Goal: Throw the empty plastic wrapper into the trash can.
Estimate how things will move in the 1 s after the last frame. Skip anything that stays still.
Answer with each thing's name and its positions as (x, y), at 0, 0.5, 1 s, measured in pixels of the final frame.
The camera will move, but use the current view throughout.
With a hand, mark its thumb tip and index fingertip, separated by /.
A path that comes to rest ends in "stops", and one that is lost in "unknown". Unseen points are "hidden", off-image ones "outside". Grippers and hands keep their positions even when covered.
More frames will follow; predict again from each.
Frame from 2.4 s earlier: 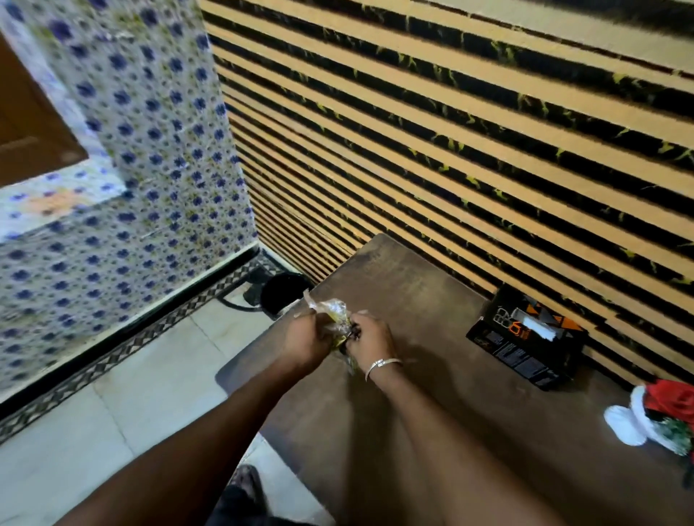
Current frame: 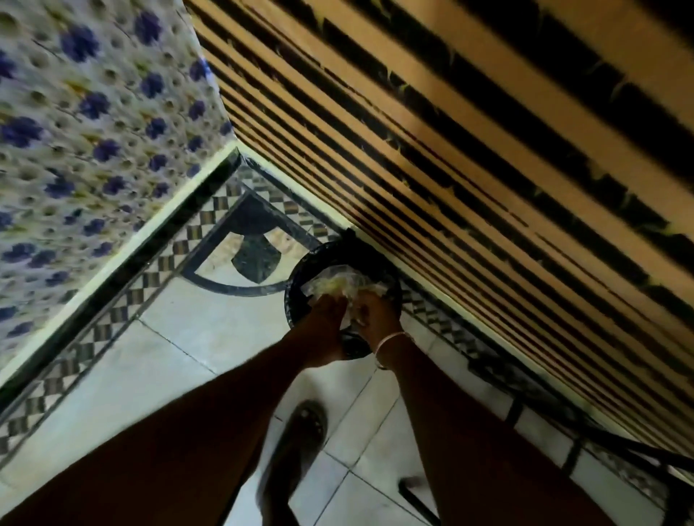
crumpled clear and yellow plastic wrapper: (343, 286) (338, 287) (349, 301)
left hand: (344, 342)/(342, 299) (343, 315)/(342, 293) (335, 309)/(336, 301)
right hand: (356, 308)/(359, 308) (341, 295)/(332, 302) (365, 306)/(361, 300)

